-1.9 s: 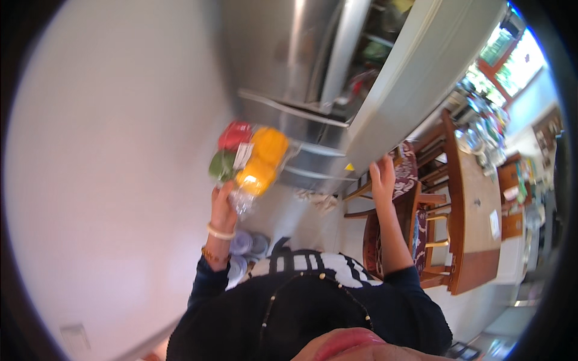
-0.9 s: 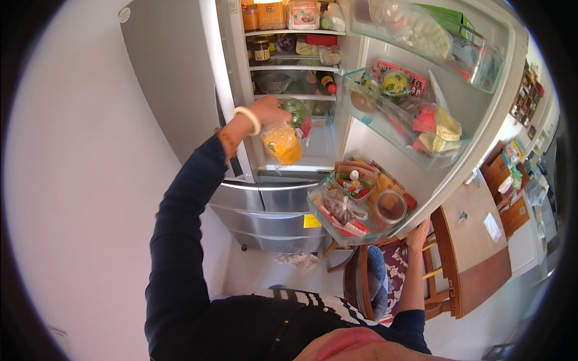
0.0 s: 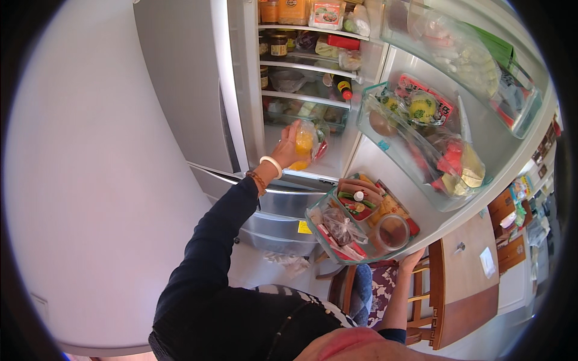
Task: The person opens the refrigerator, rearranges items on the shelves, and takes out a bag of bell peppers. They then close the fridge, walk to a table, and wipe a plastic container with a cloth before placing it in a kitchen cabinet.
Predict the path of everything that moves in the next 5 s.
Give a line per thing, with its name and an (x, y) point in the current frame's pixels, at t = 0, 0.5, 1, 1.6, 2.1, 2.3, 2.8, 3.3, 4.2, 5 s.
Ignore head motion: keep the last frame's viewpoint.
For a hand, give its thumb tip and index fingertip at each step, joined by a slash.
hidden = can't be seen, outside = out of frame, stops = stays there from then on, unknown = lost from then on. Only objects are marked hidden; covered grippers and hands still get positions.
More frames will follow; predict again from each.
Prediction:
bag of bell peppers: (307, 144) (299, 145) stops
stainless steel refrigerator door with bins: (429, 140) (430, 137) (430, 126) stops
clear plastic jar with yellow lid and red label: (326, 14) (326, 14) (326, 14) (325, 8) (335, 11) (297, 4) hidden hidden hidden hidden
white plastic bag of food: hidden hidden hidden hidden hidden hidden (319, 18) (328, 19) (344, 22) (319, 5)
left hand: (308, 157)/(298, 121) (298, 151)/(282, 123) (298, 155)/(284, 127) (300, 158)/(289, 127) (295, 158)/(286, 128) (296, 157)/(287, 128) (295, 159)/(288, 133) (295, 156)/(285, 127) stops
right hand: (425, 245)/(422, 233) (420, 244)/(420, 233) (443, 251)/(452, 242) (302, 15)/(344, 1) (319, 11)/(359, 6) (283, 15)/outside (259, 13)/outside (291, 6)/outside (343, 14)/(358, 19) outside

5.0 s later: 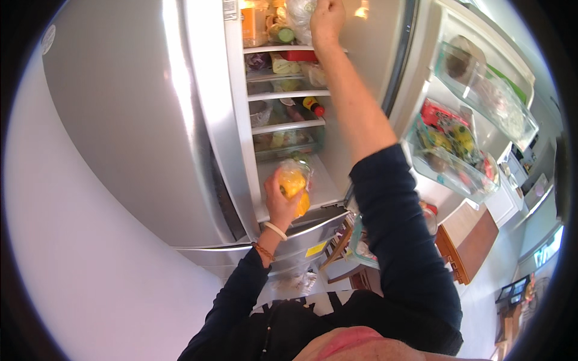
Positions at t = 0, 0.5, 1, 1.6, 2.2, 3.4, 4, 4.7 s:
bag of bell peppers: (295, 185) (324, 65) (330, 8) (325, 13) (326, 18) (326, 18) (326, 18) hidden
white plastic bag of food: (302, 16) (392, 261) (409, 259) (376, 254) (369, 194) (276, 10) (275, 16) hidden
left hand: (300, 191)/(280, 169) (332, 59)/(279, 25) (341, 11)/outside (341, 42)/(339, 25) (344, 73)/(326, 44) (222, 257)/(224, 250) (221, 257)/(225, 252) (285, 275)/(287, 267)
right hand: outside/(315, 3) (420, 258)/(412, 259) (429, 261)/(423, 265) (399, 251)/(396, 255) (396, 195)/(386, 203) (270, 15)/(287, 0) (279, 19)/(278, 11) (471, 225)/(474, 214)

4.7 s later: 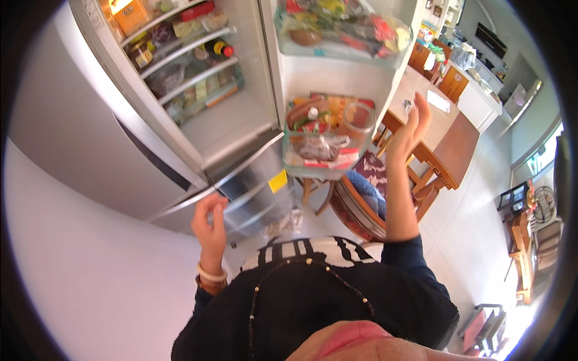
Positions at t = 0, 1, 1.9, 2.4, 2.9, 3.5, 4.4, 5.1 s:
stainless steel refrigerator door with bins: (343, 50) (233, 79) (245, 81) stops
wooden armchair with floral seat and blue cushion: (370, 191) (370, 191) (375, 197) (349, 223) (360, 216) stops
left hand: (218, 205)/(217, 197) (274, 241)/(273, 229) (348, 194)/(353, 192) (297, 228)/(313, 222) (436, 262)/(443, 259) (489, 236)/(499, 227) (515, 160)/(518, 154) (514, 123)/(515, 119)
right hand: (416, 109)/(418, 97) (379, 197)/(365, 178) (403, 246)/(406, 241) (361, 294)/(371, 275) (437, 314)/(447, 303) (477, 283)/(481, 278) (504, 227)/(503, 228) (506, 205)/(505, 207)

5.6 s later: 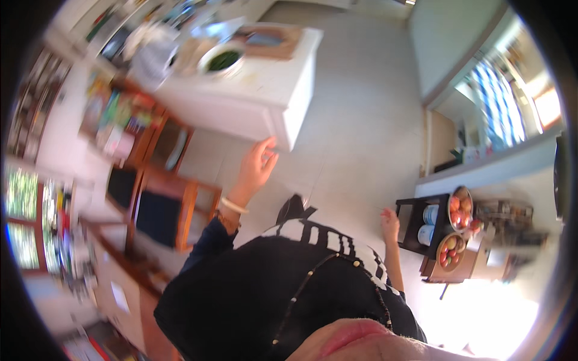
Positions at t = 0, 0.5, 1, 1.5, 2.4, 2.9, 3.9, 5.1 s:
left hand: (276, 158)/(274, 140) (351, 153)/(363, 139) (445, 261)/(457, 263) outside outside outside outside outside
right hand: (383, 218)/(384, 212) (360, 273)/(359, 274) (337, 335)/(333, 336) (260, 290)/(257, 287) (249, 340)/(249, 337) outside unknown

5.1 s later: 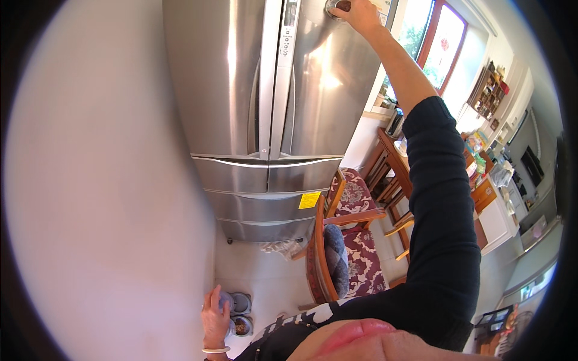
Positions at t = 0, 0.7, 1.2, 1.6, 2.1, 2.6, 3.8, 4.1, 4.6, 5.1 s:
round silver dial timer: (337, 7) (352, 15) (351, 15) (350, 15) (346, 11) (349, 11) (346, 12) (335, 10) (351, 16) (351, 17)
left hand: (226, 305)/(218, 289) (323, 41)/(295, 51) (337, 1)/outside (346, 12)/(345, 3) (355, 14)/(318, 11) (337, 19)/(338, 4) (343, 11)/(334, 7) (323, 16)/(309, 11) (335, 16)/outside (336, 19)/outside
right hand: (331, 11)/(350, 6) (412, 181)/(406, 177) (423, 313)/(419, 316) (415, 299)/(413, 300) (412, 302)/(411, 302) (405, 316)/(404, 317) (401, 321)/(400, 321) stops

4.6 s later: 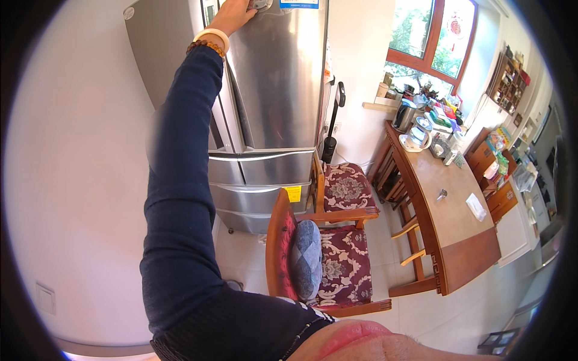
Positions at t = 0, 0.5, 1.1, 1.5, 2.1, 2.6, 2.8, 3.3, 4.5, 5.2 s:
left hand: (255, 8)/outside (257, 11)/outside (259, 11)/outside (259, 9)/outside (260, 9)/outside (260, 9)/outside (261, 8)/outside (260, 8)/outside (253, 26)/(238, 1) (263, 4)/outside

